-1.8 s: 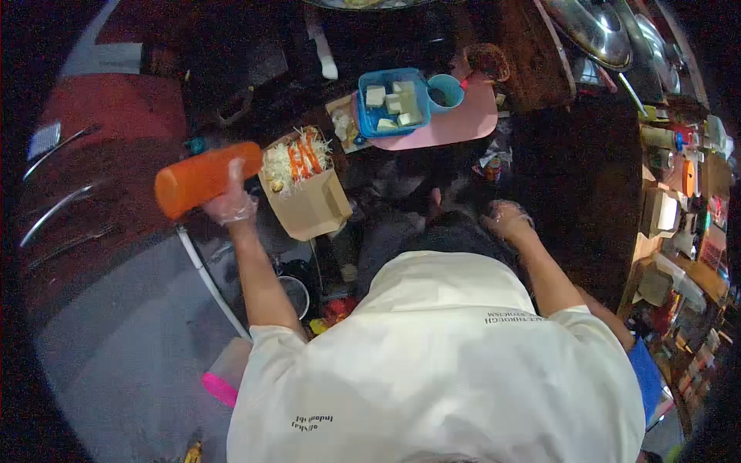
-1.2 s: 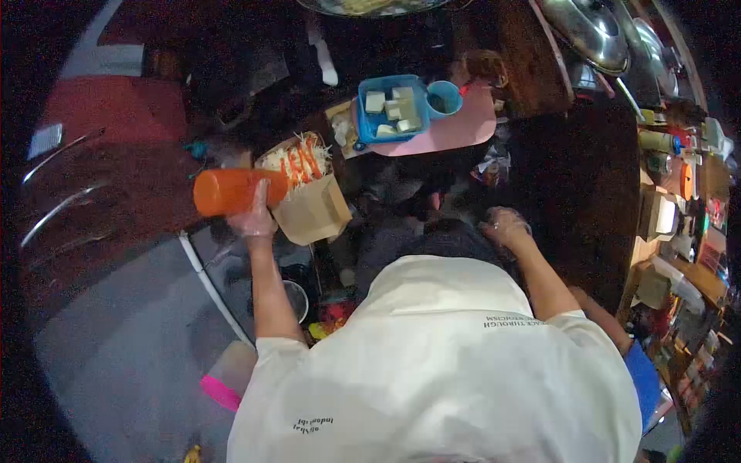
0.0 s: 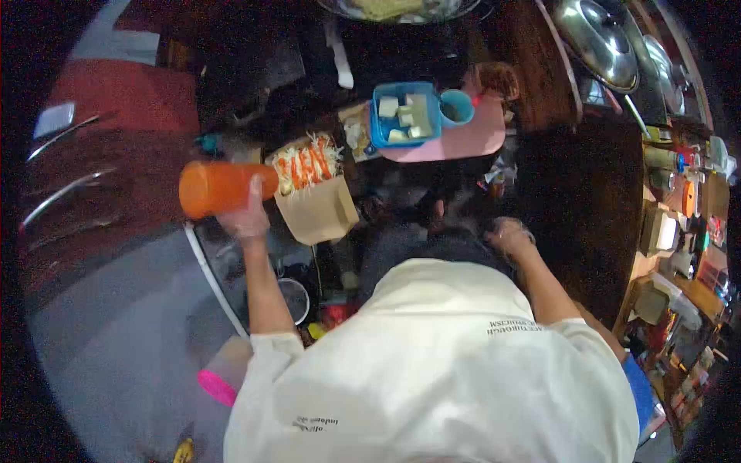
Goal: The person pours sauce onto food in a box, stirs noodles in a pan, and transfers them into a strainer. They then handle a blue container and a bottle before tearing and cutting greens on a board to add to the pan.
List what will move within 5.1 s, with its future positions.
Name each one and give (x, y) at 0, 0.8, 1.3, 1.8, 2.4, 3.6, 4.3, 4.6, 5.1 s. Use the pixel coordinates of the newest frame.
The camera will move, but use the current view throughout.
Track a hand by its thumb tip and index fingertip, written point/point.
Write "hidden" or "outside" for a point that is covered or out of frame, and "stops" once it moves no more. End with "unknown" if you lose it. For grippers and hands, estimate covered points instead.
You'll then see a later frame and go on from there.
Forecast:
orange sauce squeeze bottle: (226, 188) (227, 166) (226, 173) (446, 193) (520, 128) (488, 86) stops
cardboard box of food with shredded topping: (311, 189) (311, 189) (311, 189) (311, 189) (309, 182) (318, 187) (325, 193) (466, 205) (467, 208)
left hand: (254, 176)/(225, 175) (255, 157)/(232, 155) (259, 160)/(234, 161) (438, 193)/(461, 173) (340, 207)/(343, 191) (272, 188)/(269, 185) (264, 183)/(265, 183) (441, 145)/(432, 149) (455, 113)/(453, 113)
right hand: (489, 231)/(497, 222) (489, 233)/(497, 222) (490, 225)/(497, 212) (469, 151)/(438, 170) (505, 135)/(513, 118) (348, 173)/(364, 168) (364, 187)/(368, 188) (529, 242)/(526, 247) (497, 287)/(497, 286)

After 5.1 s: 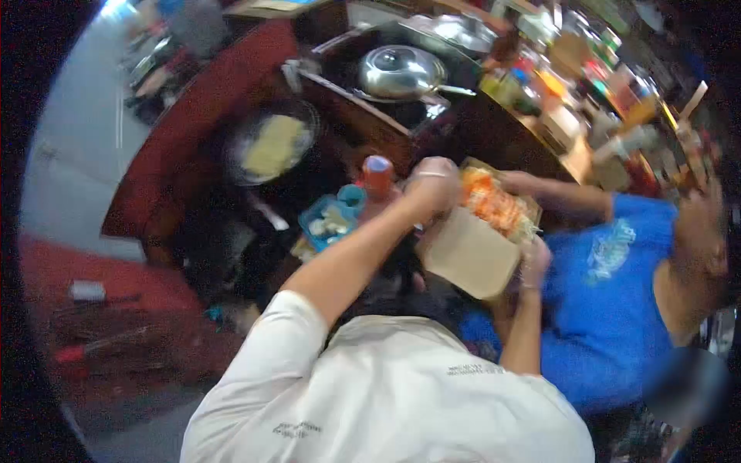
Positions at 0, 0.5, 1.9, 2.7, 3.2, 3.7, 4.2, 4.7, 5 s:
cardboard box of food with shredded topping: (480, 227) (618, 178) hidden hidden hidden hidden hidden hidden hidden
metal slotted tongs: (136, 354) (136, 354) (114, 272) (227, 186) (294, 152) (306, 141) (313, 135) (322, 150) (311, 151)
yellow instant noodles portion: (266, 159) (266, 159) (266, 159) (266, 159) (266, 159) (340, 117) (347, 115) (356, 116) (353, 120)
yellow instant noodles portion: (281, 133) (281, 133) (281, 133) (281, 133) (281, 133) (281, 133) (366, 86) stops
left hand: (445, 192)/(442, 193) (214, 208)/(197, 202) (95, 285)/(88, 276) (177, 212)/(168, 215) (296, 144)/(284, 153) (307, 145)/(306, 157) (297, 146)/(291, 144) (313, 148)/(311, 139) (300, 143)/(297, 136)
right hand: (523, 240)/(523, 242) (606, 171)/(606, 169) (480, 198)/(478, 189) (484, 203)/(480, 198) (505, 203)/(506, 198) (515, 209)/(516, 206) (510, 216)/(510, 212) (499, 217)/(499, 211) (492, 218)/(492, 211)

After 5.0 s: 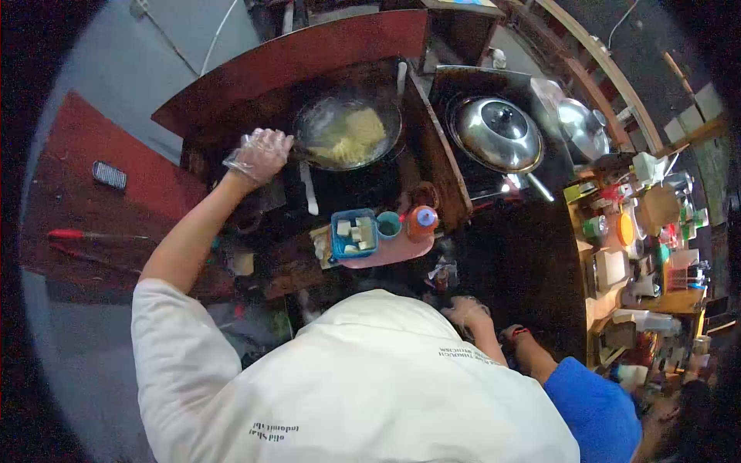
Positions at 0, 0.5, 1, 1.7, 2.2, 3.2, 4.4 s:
metal slotted tongs: (307, 154) (307, 126) (290, 147) (339, 134) (345, 113) (255, 211) (299, 432)
yellow instant noodles portion: (344, 148) (338, 143) (336, 144) (341, 148) (344, 141) (326, 139) (326, 139)
left hand: (281, 149)/(284, 141) (281, 140)/(275, 134) (255, 141)/(253, 140) (320, 135)/(306, 150) (329, 119)/(313, 120) (251, 260)/(258, 260) (325, 440)/(327, 440)
right hand: (444, 311)/(454, 303) (444, 308)/(453, 299) (451, 319)/(460, 314) (461, 337)/(465, 333) (465, 330)/(469, 328) (356, 293)/(352, 292) (257, 373)/(254, 375)

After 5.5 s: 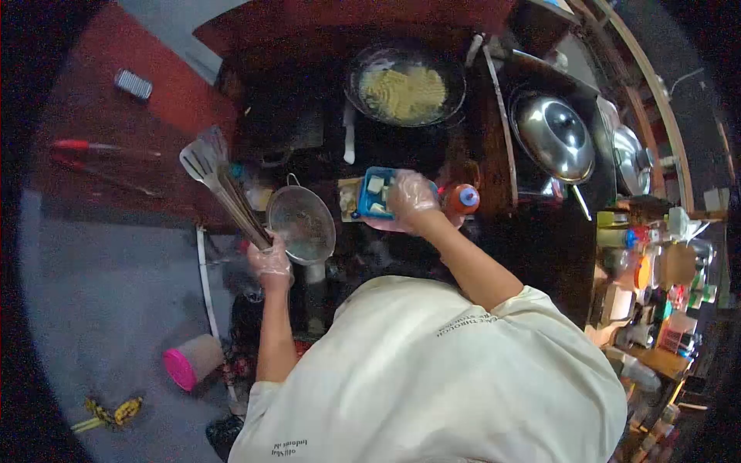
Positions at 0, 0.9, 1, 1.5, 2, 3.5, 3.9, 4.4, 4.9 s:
metal slotted tongs: (228, 194) (243, 157) (243, 150) (371, 118) (410, 84) (411, 43) (418, 58) (391, 34) (401, 73)
round metal mesh strainer: (301, 223) (288, 200) (288, 194) (342, 181) (454, 216) (453, 92) (438, 81) (446, 85) (455, 75)
yellow instant noodles portion: (386, 91) (386, 91) (386, 91) (386, 91) (392, 85) (435, 52) (439, 77) (438, 89) (447, 78)
left hand: (276, 233)/(272, 235) (260, 200)/(256, 200) (262, 193)/(257, 192) (321, 161)/(319, 148) (393, 104)/(371, 108) (371, 64)/(365, 57) (374, 59)/(375, 48) (345, 13)/(346, 13) (373, 68)/(370, 63)
right hand: (394, 198)/(398, 191) (405, 170)/(411, 169) (407, 172)/(413, 171) (369, 165)/(375, 179) (485, 229)/(483, 228) (479, 91)/(476, 103) (454, 97)/(458, 101) (466, 106)/(469, 103) (480, 78)/(481, 87)

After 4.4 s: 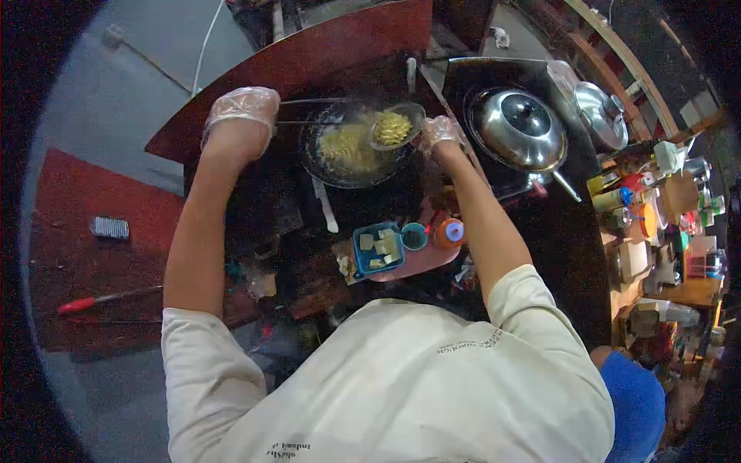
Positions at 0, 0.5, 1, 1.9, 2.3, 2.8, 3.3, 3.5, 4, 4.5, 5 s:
metal slotted tongs: (318, 112) (347, 136) (344, 133) (336, 135) (311, 135) (316, 120) (283, 96) (277, 82) (303, 129) (321, 160) (304, 179)
round metal mesh strainer: (396, 126) (401, 109) (411, 107) (390, 124) (385, 113) (385, 95) (393, 92) (383, 109) (370, 122) (399, 109) (404, 119)
yellow instant noodles portion: (391, 127) (397, 111) (405, 107) (384, 122) (379, 112) (376, 98) (387, 94) (381, 107) (374, 115) (401, 104) (408, 113)
left hand: (266, 110)/(267, 107) (318, 141)/(314, 136) (321, 154)/(313, 148) (310, 156)/(301, 154) (264, 154)/(261, 135) (298, 146)/(288, 130) (246, 120)/(241, 108) (232, 103)/(225, 88) (268, 131)/(268, 115) (296, 179)/(294, 179) (275, 189)/(268, 184)
right hand: (423, 140)/(424, 135) (426, 104)/(430, 112) (437, 103)/(434, 113) (418, 137)/(421, 131) (413, 118)/(411, 124) (427, 85)/(421, 93) (433, 89)/(430, 97) (421, 100)/(414, 107) (403, 125)/(398, 133) (436, 120)/(429, 126) (442, 132)/(431, 138)

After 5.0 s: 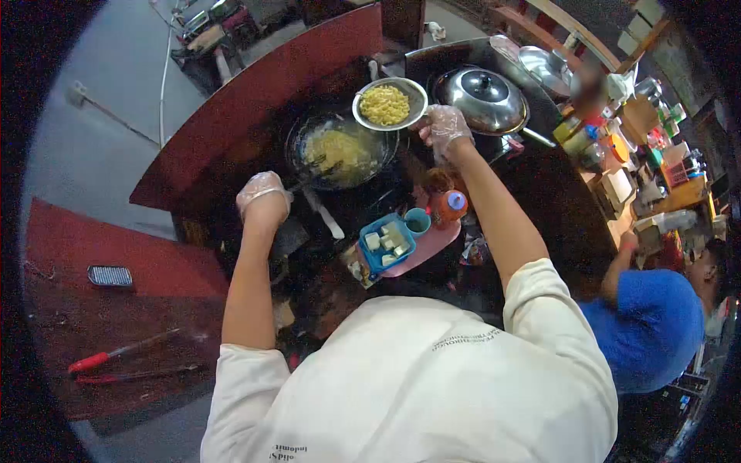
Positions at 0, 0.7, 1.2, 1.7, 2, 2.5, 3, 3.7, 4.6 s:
metal slotted tongs: (308, 179) (295, 147) (300, 180) (334, 187) (321, 171) (320, 125) (338, 102) (327, 120) (468, 65)
round metal mesh strainer: (389, 104) (417, 109) (456, 110) (555, 113) (595, 141) (613, 187) (617, 196) stops
yellow instant noodles portion: (384, 105) (413, 110) (452, 110) (550, 110) (592, 138) (612, 183) (616, 193) stops
left hand: (281, 195)/(272, 193) (279, 181)/(270, 168) (294, 217)/(281, 205) (335, 234)/(319, 226) (342, 218)/(320, 219) (343, 158)/(350, 167) (351, 132)/(359, 135) (344, 145)/(344, 144) (470, 107)/(471, 109)
right hand: (425, 107)/(417, 116) (450, 132)/(443, 136) (488, 130)/(473, 136) (581, 134)/(567, 140) (614, 165)/(603, 169) (623, 213)/(616, 214) (627, 220)/(617, 222) (622, 214)/(614, 215) (621, 217)/(614, 219)

